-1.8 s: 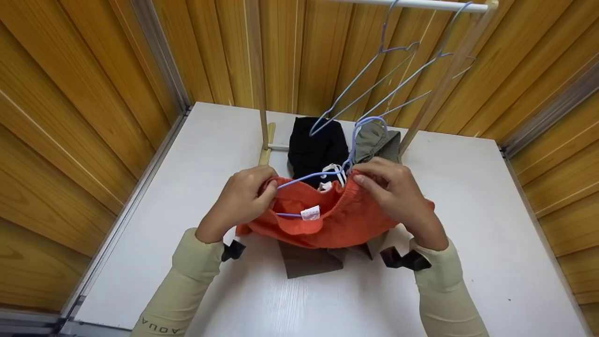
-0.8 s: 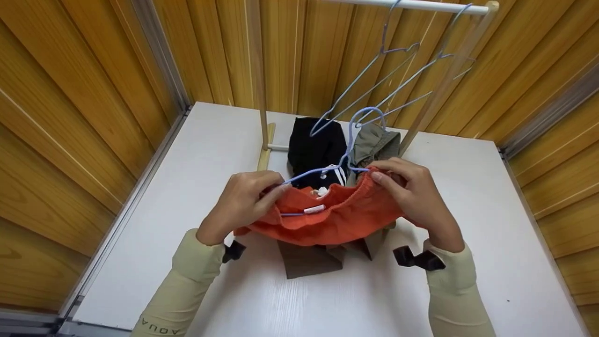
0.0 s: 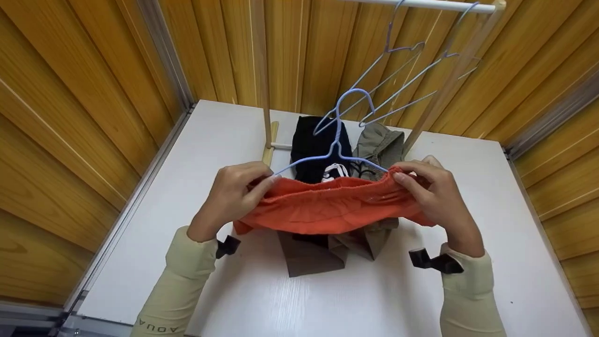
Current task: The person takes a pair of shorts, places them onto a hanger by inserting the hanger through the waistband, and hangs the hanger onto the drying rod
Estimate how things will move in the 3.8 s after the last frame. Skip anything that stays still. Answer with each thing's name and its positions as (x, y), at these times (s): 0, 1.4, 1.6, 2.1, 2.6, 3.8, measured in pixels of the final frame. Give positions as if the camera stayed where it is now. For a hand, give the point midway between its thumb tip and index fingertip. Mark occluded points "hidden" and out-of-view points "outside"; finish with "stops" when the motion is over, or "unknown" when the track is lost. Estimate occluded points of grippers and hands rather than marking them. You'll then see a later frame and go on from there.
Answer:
orange shorts: (331, 206) (336, 209) (336, 211) (332, 205) (321, 199) (305, 184)
blue wire hanger: (335, 158) (342, 158) (339, 159) (321, 154) (302, 145) (281, 125)
left hand: (278, 185) (280, 204) (278, 206) (266, 202) (265, 193) (251, 181)
right hand: (399, 177) (411, 173) (408, 174) (407, 167) (414, 166) (385, 192)

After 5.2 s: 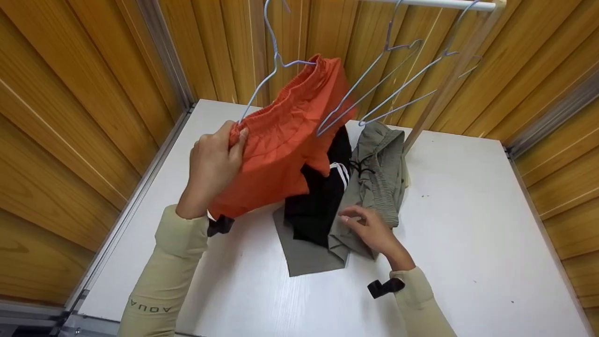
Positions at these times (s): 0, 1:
orange shorts: (281, 140) (278, 105)
blue wire hanger: (280, 67) (273, 33)
left hand: (249, 139) (249, 102)

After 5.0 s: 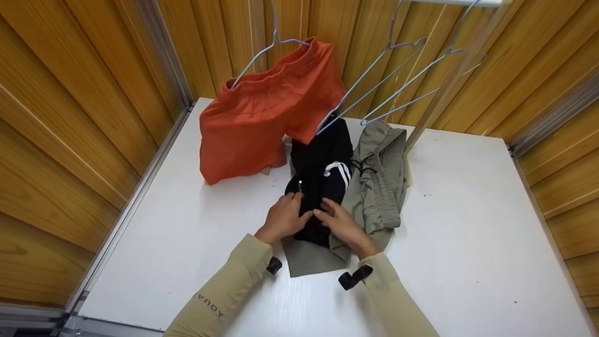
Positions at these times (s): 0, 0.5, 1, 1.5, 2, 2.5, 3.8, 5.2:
black shorts: (318, 183) (318, 183) (319, 184) (319, 184) (319, 185) (321, 186) (326, 190) (324, 197)
left hand: (312, 206) (314, 210) (312, 203) (304, 189) (315, 191) (326, 200) (331, 197) (304, 184)
right hand: (325, 207) (320, 204) (318, 201) (325, 196) (326, 195) (329, 193) (346, 194) (344, 199)

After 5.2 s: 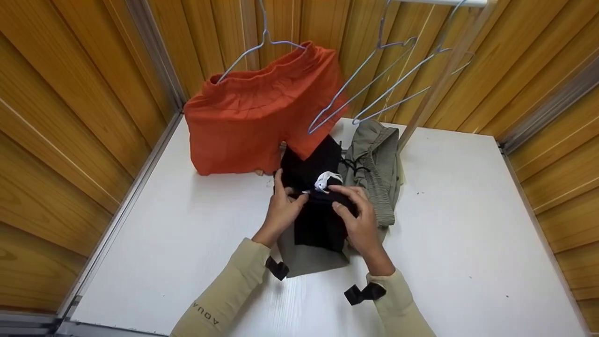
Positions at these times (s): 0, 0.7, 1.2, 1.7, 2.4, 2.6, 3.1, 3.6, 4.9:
left hand: (298, 183) (288, 189) (296, 197) (301, 167) (312, 130) (317, 124) (327, 116) (333, 111) (340, 109)
right hand: (337, 198) (358, 187) (366, 189) (361, 192) (361, 195) stops

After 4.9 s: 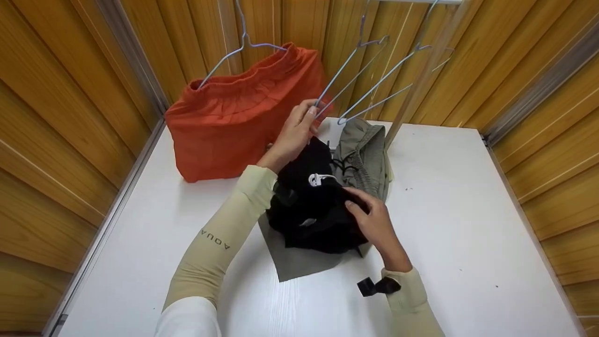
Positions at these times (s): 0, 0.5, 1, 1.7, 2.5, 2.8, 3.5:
black shorts: (314, 200) (313, 201) (313, 201) (314, 200) (315, 200) (316, 200) (329, 200)
blue wire hanger: (359, 51) (349, 49) (338, 46) (319, 59) (300, 71) (303, 78) (310, 105)
left hand: (324, 110) (313, 108) (299, 109) (277, 124) (261, 141) (261, 145) (258, 159)
right hand: (350, 197) (350, 195) (353, 195) (358, 193) (362, 188) (366, 186) (388, 177)

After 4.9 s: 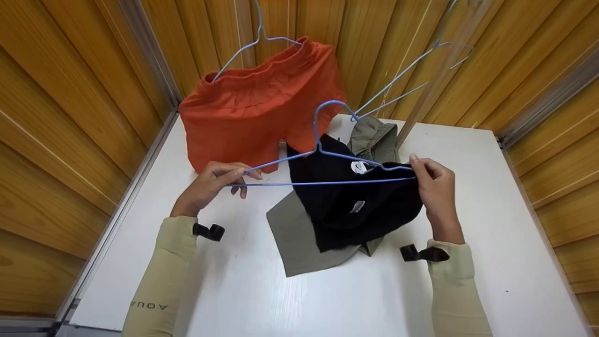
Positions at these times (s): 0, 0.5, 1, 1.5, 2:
blue wire hanger: (318, 153) (315, 156) (304, 151) (291, 151) (312, 168)
left hand: (254, 179) (248, 179) (240, 178) (226, 178) (238, 183)
right hand: (414, 164) (407, 169) (404, 179) (399, 180) (379, 186)

